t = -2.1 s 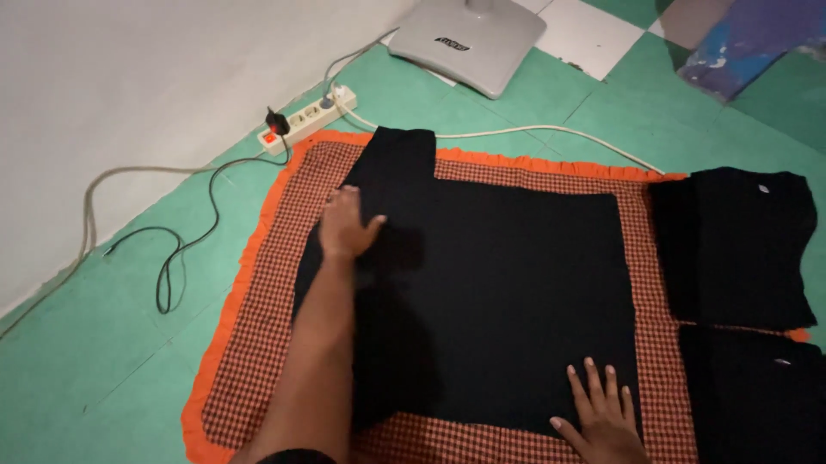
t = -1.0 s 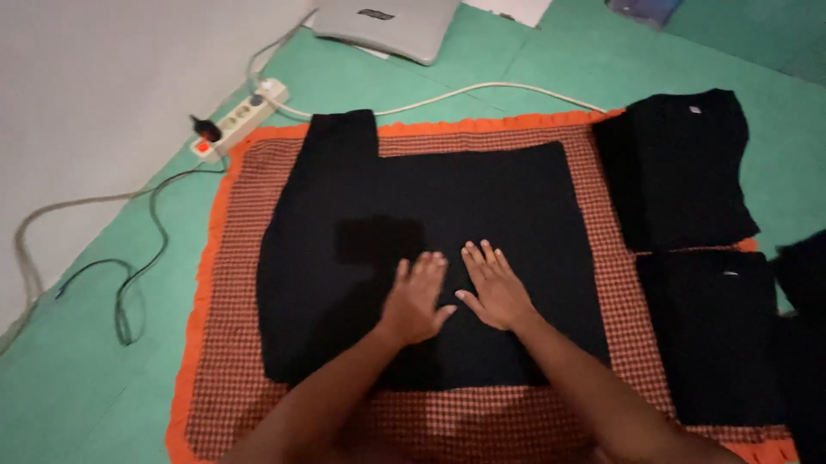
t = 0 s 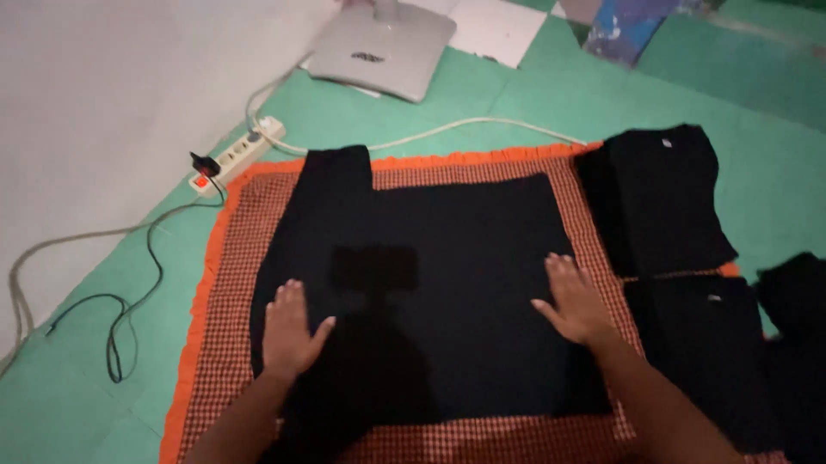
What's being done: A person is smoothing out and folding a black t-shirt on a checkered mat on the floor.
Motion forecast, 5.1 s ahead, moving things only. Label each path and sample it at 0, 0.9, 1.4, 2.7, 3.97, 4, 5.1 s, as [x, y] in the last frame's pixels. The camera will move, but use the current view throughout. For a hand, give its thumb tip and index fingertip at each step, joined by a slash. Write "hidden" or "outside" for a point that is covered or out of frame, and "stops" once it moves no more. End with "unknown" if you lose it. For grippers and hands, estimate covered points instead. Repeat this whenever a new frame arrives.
black t-shirt: [413, 294] [418, 280] [433, 282] [416, 299] [417, 304] [416, 304] [424, 306]
left hand: [332, 321]/[299, 285] [333, 221]/[305, 195] [377, 278]/[355, 242] [333, 415]/[304, 414] [285, 445]/[280, 450] [285, 447]/[278, 453] [290, 389]/[283, 382]
right hand: [535, 303]/[549, 261] [513, 197]/[521, 169] [473, 260]/[486, 224] [550, 350]/[578, 314] [361, 454]/[357, 450] [359, 456]/[356, 451] [357, 431]/[358, 408]

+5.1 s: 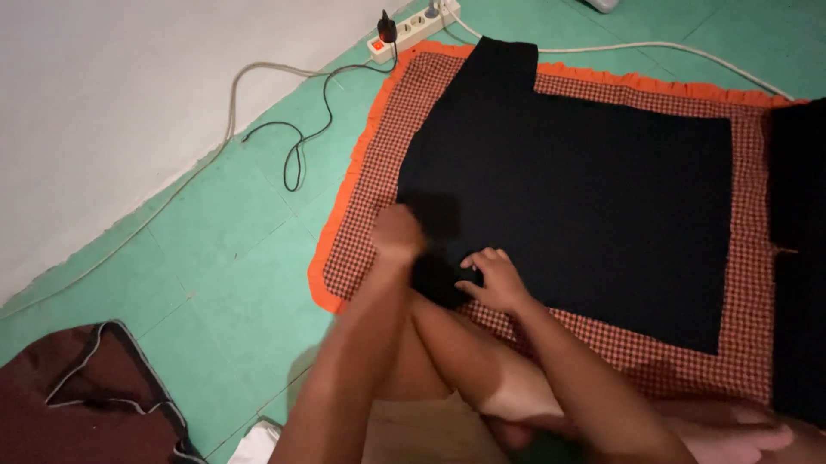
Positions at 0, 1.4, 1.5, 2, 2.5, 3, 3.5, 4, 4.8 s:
black t-shirt: [555, 200] [554, 190] [556, 195] [559, 194] [556, 200] [547, 186] [564, 186] [559, 182] [560, 192]
left hand: [411, 235]/[405, 229] [438, 250]/[429, 196] [435, 256]/[431, 192] [431, 250]/[413, 194] [466, 217]/[444, 182] [452, 206]/[426, 174] [465, 217]/[431, 184] [545, 277]/[545, 221] [612, 317]/[607, 316]
right hand: [461, 284]/[465, 268] [471, 254]/[491, 210] [467, 257]/[491, 207] [463, 259]/[493, 204] [464, 263]/[491, 209] [456, 257]/[483, 203] [660, 318]/[703, 260] [608, 310]/[626, 250] [679, 338]/[659, 306]

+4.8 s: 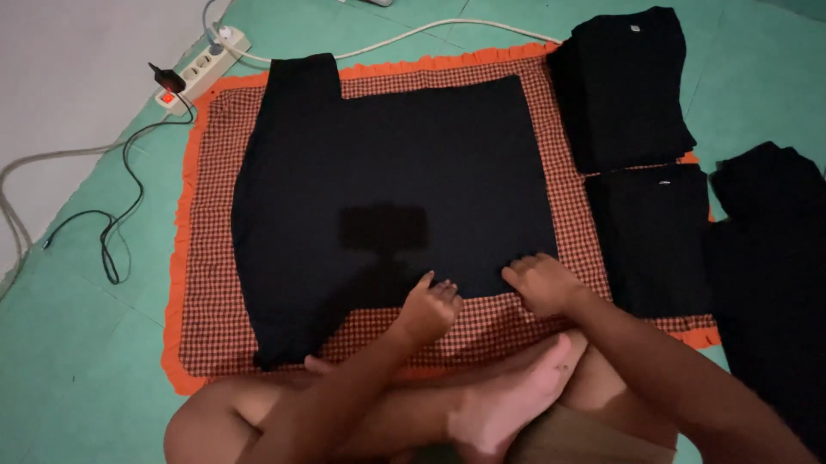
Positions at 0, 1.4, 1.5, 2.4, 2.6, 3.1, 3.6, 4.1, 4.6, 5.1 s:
black t-shirt: [385, 197] [382, 190] [378, 192] [381, 168] [382, 157] stops
left hand: [461, 297]/[457, 298] [380, 274]/[379, 277] [350, 280]/[350, 280] [270, 226]/[266, 231] [278, 197]/[274, 201] [286, 185]/[291, 182] [286, 176]/[291, 170] [332, 171]/[332, 171] [331, 167]/[327, 167] [355, 176]/[345, 164]
right hand: [528, 291]/[504, 269] [532, 280]/[521, 260] [535, 277]/[520, 261] [546, 206]/[547, 189] [540, 183]/[536, 183] [533, 175]/[522, 159] [528, 179]/[521, 153] [526, 183]/[522, 156] [529, 186]/[524, 154] [527, 185]/[529, 155]

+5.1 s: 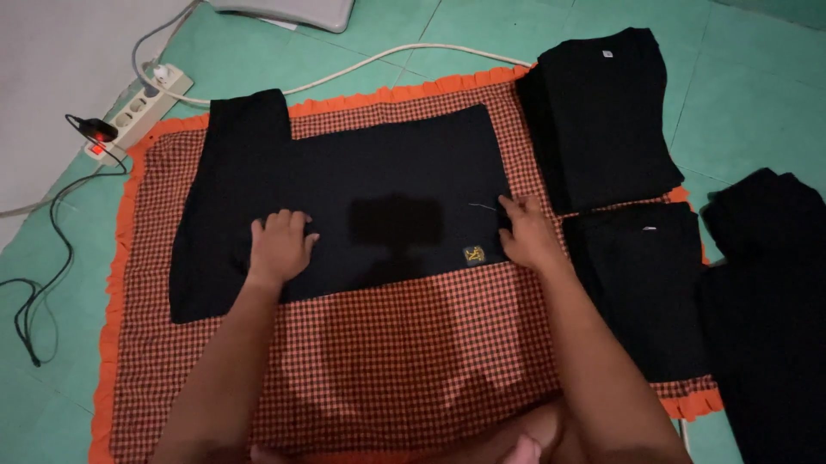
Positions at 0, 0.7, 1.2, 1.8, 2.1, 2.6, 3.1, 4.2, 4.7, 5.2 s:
black t-shirt: [339, 208] [338, 208] [344, 211] [347, 210] [343, 209] [338, 211] [309, 230] [309, 229] [314, 227] [303, 228]
left hand: [314, 237]/[302, 223] [335, 219]/[328, 222] [372, 224]/[366, 213] [407, 211]/[403, 208] [407, 209]/[400, 205] [265, 297]/[253, 276] [202, 332]/[193, 301] [172, 327]/[175, 320] [182, 321]/[173, 318] [176, 319]/[171, 318]
right hand: [502, 235]/[502, 201] [503, 226]/[509, 215] [496, 227]/[504, 190] [494, 198]/[496, 188] [499, 199]/[497, 186] [482, 221]/[481, 199] [255, 297]/[221, 261] [251, 233]/[237, 220] [238, 234]/[231, 201] [219, 235]/[229, 177]

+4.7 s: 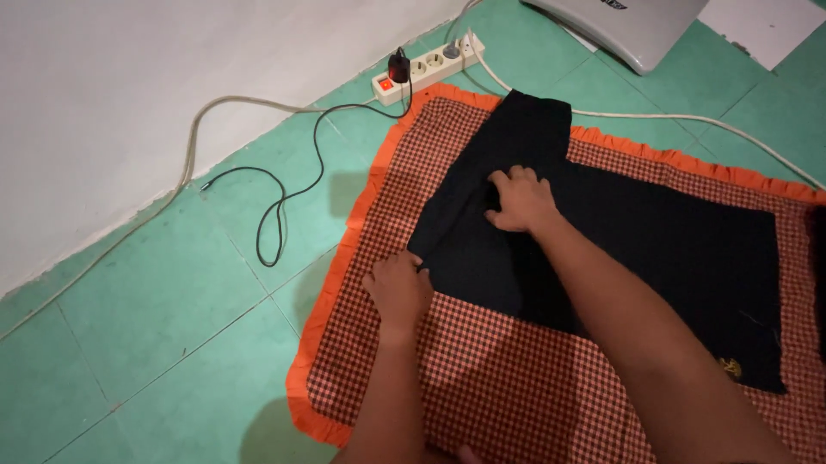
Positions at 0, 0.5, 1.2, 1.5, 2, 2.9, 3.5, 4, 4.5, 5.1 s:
right hand: [490, 215]/[494, 181] [488, 211]/[518, 161] [565, 188]/[556, 172] [512, 198]/[489, 172] [508, 195]/[506, 185] [523, 189]/[508, 168] [532, 190]/[509, 170] [535, 187]/[518, 164] [444, 224]/[433, 229] [454, 253]/[458, 240]

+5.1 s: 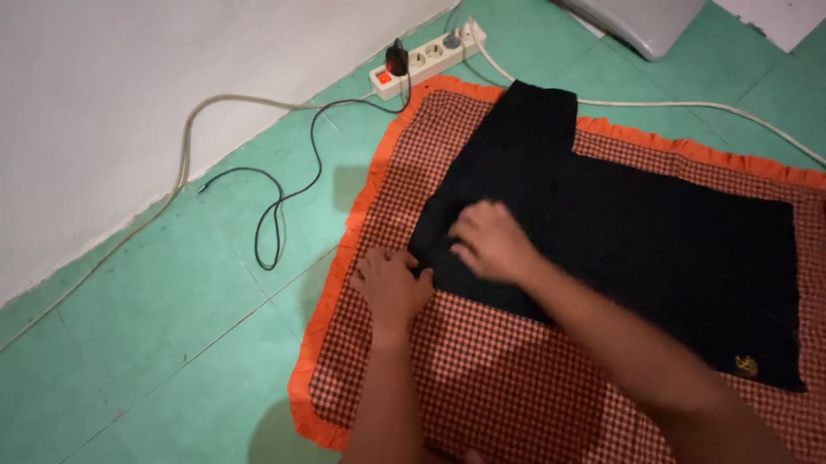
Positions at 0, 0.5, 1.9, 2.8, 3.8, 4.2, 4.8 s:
black t-shirt: [600, 242] [601, 240] [584, 241] [595, 244] [611, 247] [607, 247] [624, 255]
left hand: [422, 274]/[413, 269] [420, 268]/[411, 266] [550, 268]/[568, 246] [559, 251]/[550, 242] [606, 267]/[602, 261] [650, 345]/[648, 299] [644, 350]/[646, 298]
right hand: [454, 251]/[458, 237] [512, 266]/[512, 246] [732, 319]/[753, 293] [779, 362]/[780, 315] [792, 352]/[822, 307] [730, 342]/[758, 302] [706, 360]/[754, 317]

